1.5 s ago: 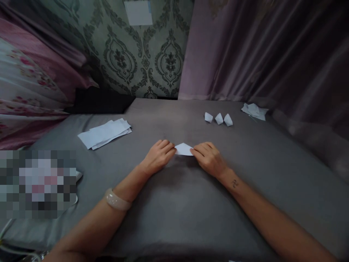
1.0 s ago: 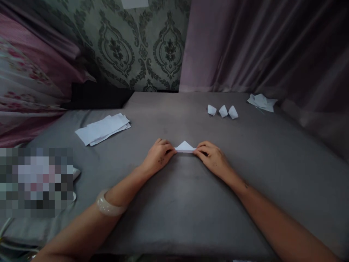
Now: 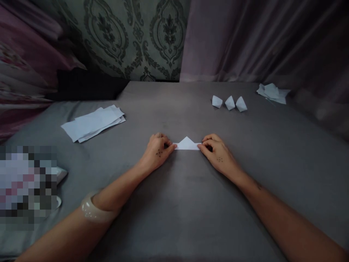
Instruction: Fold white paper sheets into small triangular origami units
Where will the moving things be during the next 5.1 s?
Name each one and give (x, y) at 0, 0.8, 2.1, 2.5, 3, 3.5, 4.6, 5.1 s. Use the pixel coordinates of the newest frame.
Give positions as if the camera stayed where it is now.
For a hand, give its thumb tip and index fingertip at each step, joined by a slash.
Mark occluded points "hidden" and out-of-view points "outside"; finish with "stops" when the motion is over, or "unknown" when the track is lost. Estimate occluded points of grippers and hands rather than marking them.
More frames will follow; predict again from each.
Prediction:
folded white origami paper: (187, 144) (187, 144) (189, 144) (195, 146) (217, 142) (212, 151) (213, 141) (212, 141)
left hand: (175, 145)/(172, 149) (175, 145)/(175, 140) (184, 151)/(178, 150) (189, 152)/(187, 152) (213, 142)/(210, 144) (211, 144)/(211, 143) (212, 143)/(213, 139) (212, 143)/(213, 140)
right hand: (200, 145)/(201, 151) (201, 146)/(197, 145) (202, 156)/(200, 152) (210, 145)/(204, 147) (218, 143)/(210, 140) (211, 147)/(208, 146) (219, 148)/(215, 145) (219, 146)/(215, 146)

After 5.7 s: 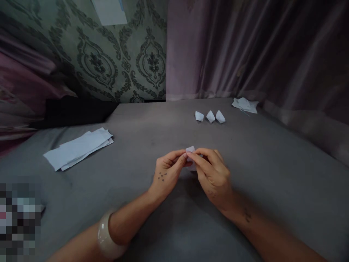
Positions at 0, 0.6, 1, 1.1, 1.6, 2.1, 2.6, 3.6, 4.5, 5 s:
folded white origami paper: (191, 156) (190, 157) (189, 157) (189, 156) (189, 156) (190, 154) (190, 153) (192, 178) (190, 167) (188, 168)
right hand: (199, 161)/(186, 153) (196, 157)/(187, 150) (195, 156)/(189, 151) (195, 156)/(189, 151) (193, 157)/(187, 153) (192, 157)/(191, 155) (193, 157)/(189, 157) (193, 160)/(191, 161) (195, 155)/(191, 157) (192, 155)/(189, 155)

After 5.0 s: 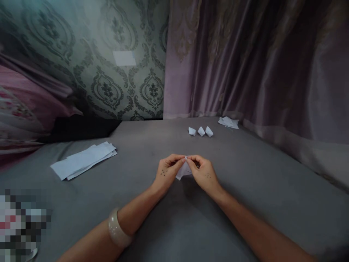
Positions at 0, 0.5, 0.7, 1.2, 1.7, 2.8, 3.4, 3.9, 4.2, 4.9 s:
folded white origami paper: (184, 170) (180, 166) (182, 168) (185, 170) (184, 173) (183, 175) (184, 175) (184, 176) (184, 176) (187, 177)
left hand: (186, 160)/(188, 159) (180, 152)/(181, 153) (182, 152)/(182, 153) (185, 158)/(184, 158) (183, 160)/(182, 161) (182, 158)/(182, 160) (183, 158)/(183, 161) (185, 158)/(185, 163) (186, 158)/(185, 163) (187, 161)/(186, 164)
right hand: (187, 159)/(184, 160) (184, 160)/(184, 161) (183, 159)/(183, 157) (184, 160)/(185, 158) (184, 160)/(183, 159) (187, 168)/(179, 161) (189, 158)/(185, 160) (183, 163)/(183, 166) (184, 163)/(184, 166) (185, 164)/(187, 167)

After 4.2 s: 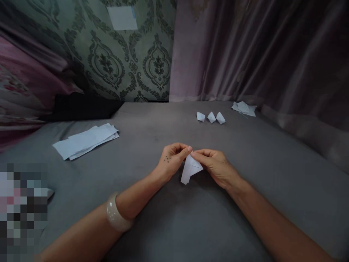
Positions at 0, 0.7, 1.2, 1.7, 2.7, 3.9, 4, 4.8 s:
folded white origami paper: (190, 167) (194, 168) (184, 159) (199, 150) (194, 149) (193, 146) (193, 145) (193, 149)
left hand: (194, 148)/(192, 153) (196, 151)/(194, 154) (187, 146)/(185, 147) (192, 153)/(189, 160) (192, 146)/(193, 146) (194, 148)/(193, 141) (194, 149)/(193, 141) (195, 150)/(196, 142)
right hand: (192, 153)/(191, 156) (193, 154)/(195, 158) (199, 162)/(187, 148) (195, 153)/(193, 157) (200, 154)/(194, 144) (198, 151)/(192, 145) stops

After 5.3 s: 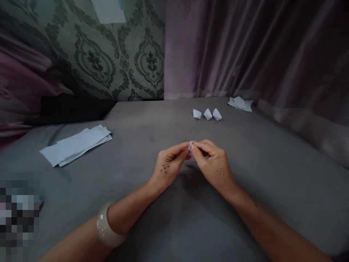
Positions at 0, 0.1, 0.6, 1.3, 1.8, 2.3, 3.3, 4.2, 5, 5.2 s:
folded white origami paper: (191, 149) (192, 150) (187, 157) (189, 161) (190, 165) (187, 166) (185, 168) (188, 169) (188, 165) (184, 161)
left hand: (192, 152)/(195, 143) (193, 152)/(196, 143) (187, 144)/(191, 145) (188, 145)/(189, 147) (188, 148)/(188, 151) (185, 151)/(185, 152) (186, 149)/(187, 152) (189, 149)/(188, 154) (189, 148)/(187, 151) (184, 145)/(182, 146)
right hand: (194, 147)/(188, 149) (194, 147)/(188, 148) (190, 149)/(186, 154) (188, 152)/(187, 153) (189, 151)/(188, 150) (187, 154)/(185, 149) (192, 162)/(184, 153) (188, 151)/(184, 155) (185, 152)/(186, 153) (179, 147)/(181, 148)

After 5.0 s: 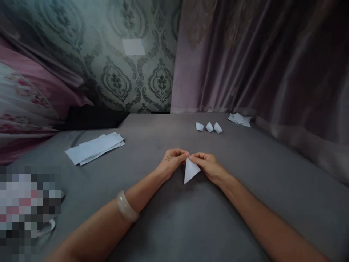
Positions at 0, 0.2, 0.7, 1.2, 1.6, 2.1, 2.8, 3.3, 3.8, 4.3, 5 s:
folded white origami paper: (191, 170) (187, 166) (180, 160) (182, 156) (185, 155) (184, 154) (177, 147) (176, 149) (179, 153) (185, 154) (177, 153)
left hand: (192, 154)/(190, 157) (188, 151)/(186, 153) (179, 148)/(179, 148) (180, 145)/(181, 147) (185, 151)/(184, 154) (184, 153)/(184, 154) (173, 151)/(175, 150) (176, 150)/(180, 145) (176, 153)/(180, 143) (180, 159)/(184, 143) (181, 150)/(179, 150)
right hand: (189, 158)/(189, 160) (184, 153)/(185, 155) (177, 149)/(178, 150) (182, 147)/(182, 147) (185, 147)/(185, 147) (185, 146)/(184, 147) (180, 151)/(180, 154) (181, 152)/(181, 156) (183, 143)/(181, 146) (185, 146)/(185, 149) (182, 146)/(180, 151)

